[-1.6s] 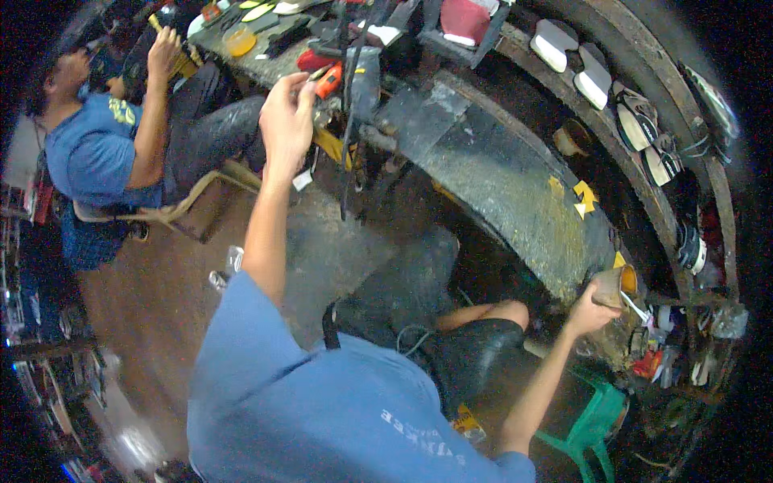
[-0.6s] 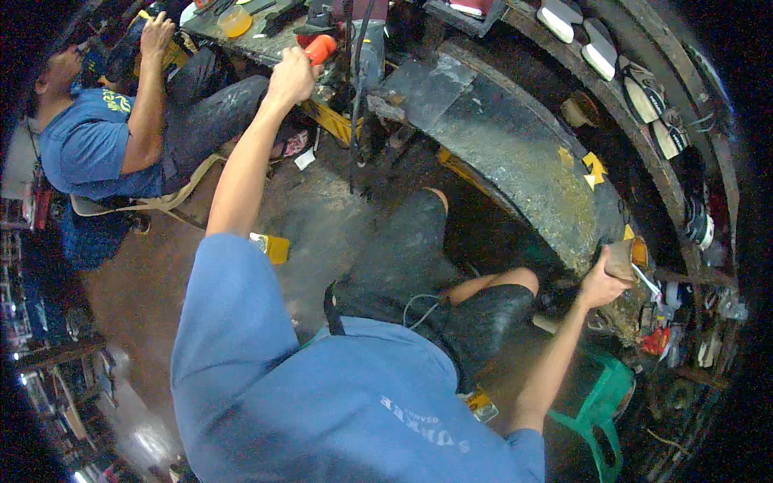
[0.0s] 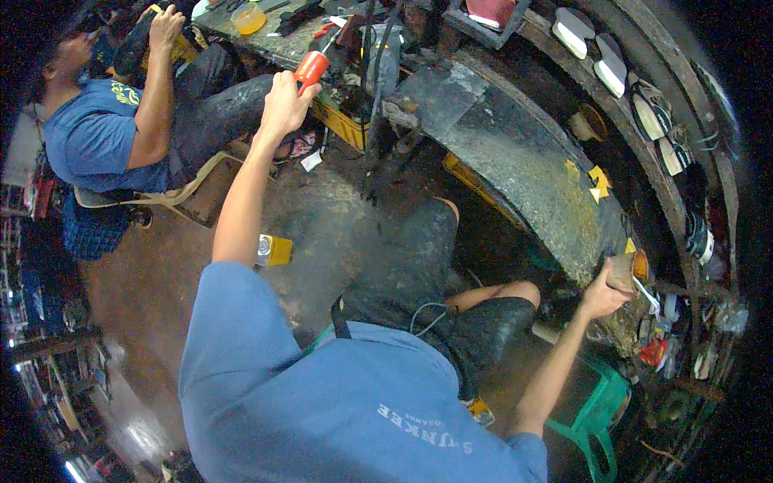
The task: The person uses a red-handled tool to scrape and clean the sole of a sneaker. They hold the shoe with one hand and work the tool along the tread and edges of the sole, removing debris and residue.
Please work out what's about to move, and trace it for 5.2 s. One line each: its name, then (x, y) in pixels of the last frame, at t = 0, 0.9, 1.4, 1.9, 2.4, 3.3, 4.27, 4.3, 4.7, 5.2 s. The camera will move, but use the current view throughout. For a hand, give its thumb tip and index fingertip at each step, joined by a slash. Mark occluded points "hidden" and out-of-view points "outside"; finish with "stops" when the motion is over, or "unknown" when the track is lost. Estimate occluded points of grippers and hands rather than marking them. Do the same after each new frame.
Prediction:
red-handled rotary tool: (310, 69) (357, 265) (570, 311) (583, 337) (645, 402) (523, 308) (471, 312) (471, 313) (466, 312) (464, 311)
left hand: (318, 87)/(292, 86) (365, 281)/(353, 254) (464, 262)/(468, 220) (403, 187)/(393, 155) (387, 166)/(330, 144) (489, 249)/(493, 226) (474, 229)/(488, 235) (474, 229)/(487, 235) (468, 225)/(482, 227) (469, 213)/(495, 221)
right hand: (608, 258)/(628, 287) (406, 298)/(440, 249) (583, 312)/(587, 288) (617, 329)/(595, 311) (676, 400)/(664, 375) (500, 305)/(526, 290) (444, 313)/(478, 293) stops

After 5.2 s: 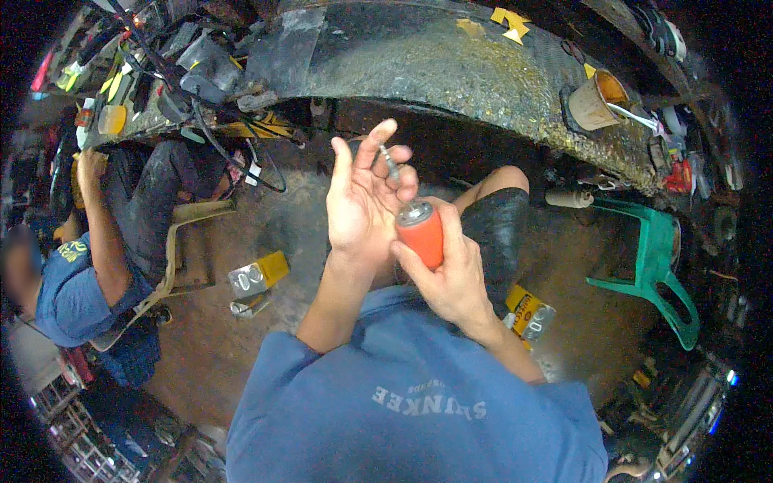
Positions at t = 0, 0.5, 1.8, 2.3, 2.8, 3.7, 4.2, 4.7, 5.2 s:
red-handled rotary tool: (419, 233) (405, 241) (399, 240) (406, 240) (399, 239) (509, 192) (494, 213) stops
dark sneaker with white segmented sole: (659, 33) (659, 33) (659, 33) (659, 33) (659, 33) (659, 33) (659, 33) (645, 24) (502, 109)
left hand: (352, 134)/(386, 123) (339, 157)/(356, 153) (337, 157)/(353, 150) (347, 158)/(359, 152) (334, 134)/(343, 129) (430, 169)/(434, 127) (649, 14)/(624, 13) (645, 0)/(640, 7) (391, 119)/(443, 106)
right hand: (393, 248)/(425, 200) (384, 257)/(410, 207) (380, 254)/(409, 206) (380, 256)/(412, 202) (376, 257)/(407, 212) (486, 191)/(516, 174) (473, 212)/(502, 193) (473, 215)/(501, 194) (474, 213)/(494, 202)

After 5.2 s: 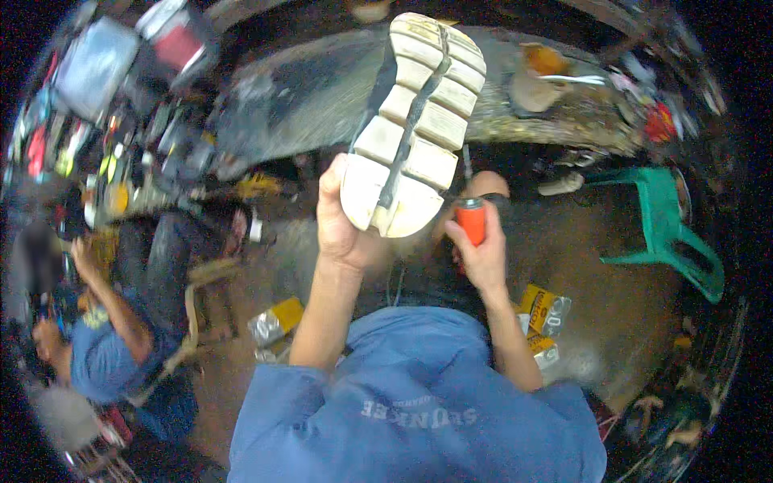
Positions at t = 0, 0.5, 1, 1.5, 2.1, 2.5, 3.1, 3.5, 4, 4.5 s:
red-handled rotary tool: (471, 221) (440, 229) (452, 203) (427, 205) (439, 234) (475, 163) (485, 238) (467, 250) stops
dark sneaker with white segmented sole: (413, 127) (340, 199) (357, 188) (365, 191) (342, 213) (356, 222) (355, 244) (330, 241) (329, 252) (326, 256)
left hand: (322, 167)/(370, 140) (285, 261)/(321, 224) (348, 266)/(370, 207) (356, 271)/(370, 212) (302, 255)/(349, 218) (325, 269)/(373, 232) (358, 288)/(387, 245) (374, 287)/(368, 226) (372, 270)/(390, 229) (400, 299)/(400, 243)
right hand: (446, 226)/(466, 210) (415, 261)/(440, 203) (405, 233)/(444, 172) (379, 237)/(422, 175) (416, 267)/(435, 205) (458, 178)/(466, 130) (469, 256)/(474, 222) (443, 253)/(465, 241) (453, 249)/(468, 239) (449, 247)/(466, 239)

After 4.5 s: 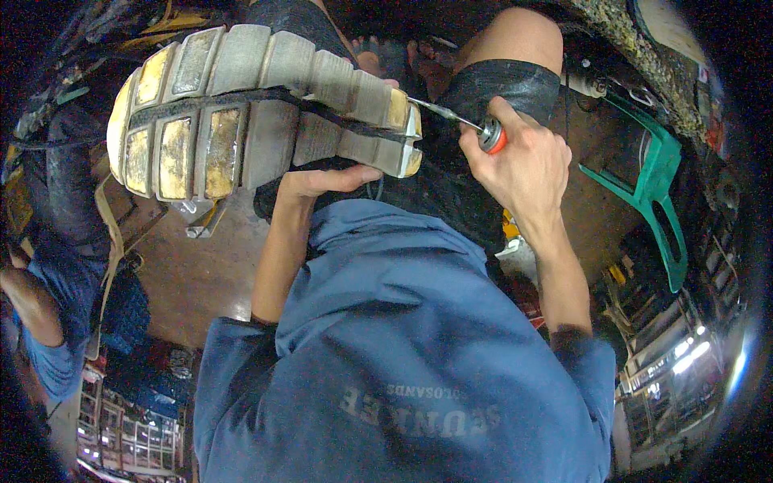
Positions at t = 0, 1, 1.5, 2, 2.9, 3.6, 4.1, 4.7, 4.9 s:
red-handled rotary tool: (490, 135) (487, 137) (484, 132) (473, 130) (469, 129) (466, 135) stops
dark sneaker with white segmented sole: (263, 116) (262, 127) (271, 137) (263, 144) (263, 143) (266, 140) (269, 135) stops
left hand: (378, 185)/(390, 101) (378, 184)/(385, 98) (326, 141)/(373, 79) (355, 174)/(385, 93) (335, 171)/(378, 89) (346, 165)/(362, 74) (346, 138)/(341, 72) (352, 166)/(384, 91) (347, 166)/(365, 82)
right hand: (469, 127)/(495, 123) (469, 130)/(492, 120) (458, 126)/(485, 120) (441, 121)/(472, 119) (434, 120)/(467, 117) (435, 130)/(462, 119) (440, 135)/(464, 123) (439, 137)/(464, 123) (442, 141)/(464, 125)

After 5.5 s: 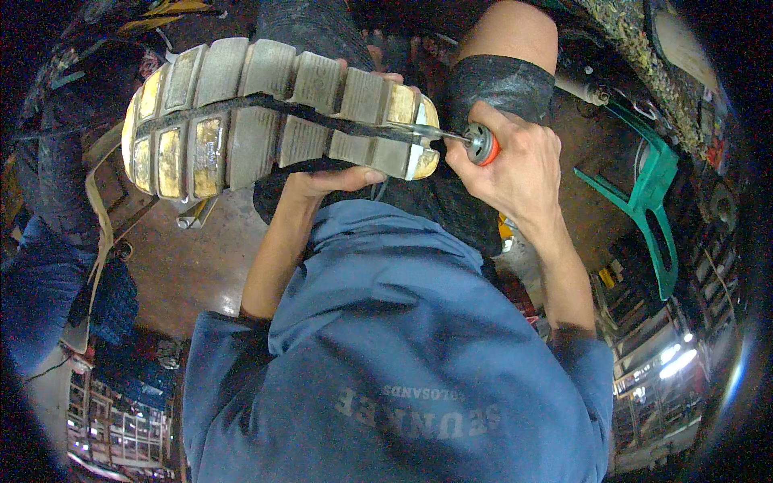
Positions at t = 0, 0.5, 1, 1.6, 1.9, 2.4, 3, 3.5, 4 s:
left hand: (366, 162)/(384, 74) (373, 173)/(393, 80) (378, 179)/(367, 67) (366, 159)/(366, 66) (404, 190)/(402, 83) (375, 181)/(391, 84) (390, 188)/(387, 77) (376, 175)/(384, 75) (343, 160)/(380, 76)
right hand: (454, 141)/(477, 129) (451, 135)/(473, 118) (455, 126)/(482, 121) (452, 132)/(477, 124) (455, 131)/(481, 126) (452, 132)/(473, 119) (456, 139)/(480, 132) (454, 141)/(479, 134) (454, 132)/(480, 128)

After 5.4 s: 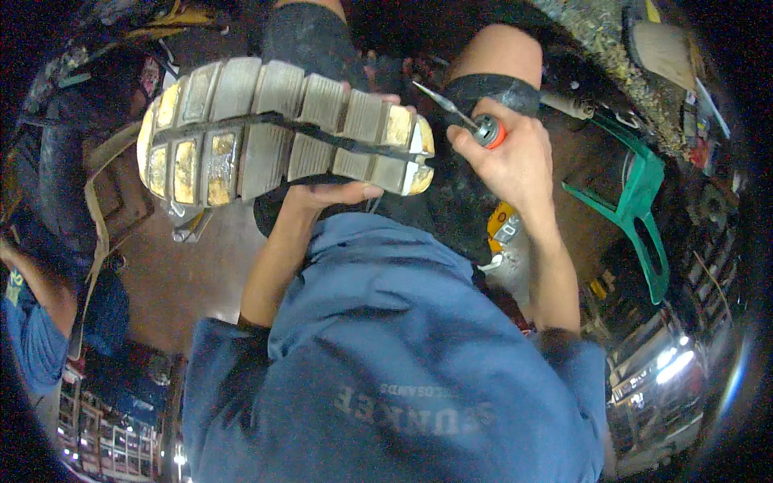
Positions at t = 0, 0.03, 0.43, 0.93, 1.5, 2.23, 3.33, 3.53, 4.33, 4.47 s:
red-handled rotary tool: (488, 132) (490, 129) (528, 128) (519, 138) (496, 161) (490, 156) (478, 161) (477, 162) (481, 152) (482, 151)
dark sneaker with white segmented sole: (280, 132) (282, 130) (282, 104) (270, 127) (318, 93) (338, 108) (349, 111) (349, 110) (281, 135) (281, 162)
left hand: (382, 189)/(372, 93) (383, 189)/(375, 95) (371, 179)/(351, 65) (365, 170)/(371, 61) (327, 188)/(395, 84) (324, 183)/(378, 96) (328, 183)/(376, 105) (329, 183)/(371, 103) (358, 198)/(370, 101) (371, 201)/(367, 105)
right hand: (452, 132)/(473, 125) (453, 129)/(476, 125) (538, 58)/(520, 91) (516, 68)/(506, 101) (469, 154)/(495, 147) (470, 154)/(485, 133) (459, 160)/(472, 140) (457, 159)/(474, 143) (463, 151)/(482, 136) (464, 151)/(483, 137)

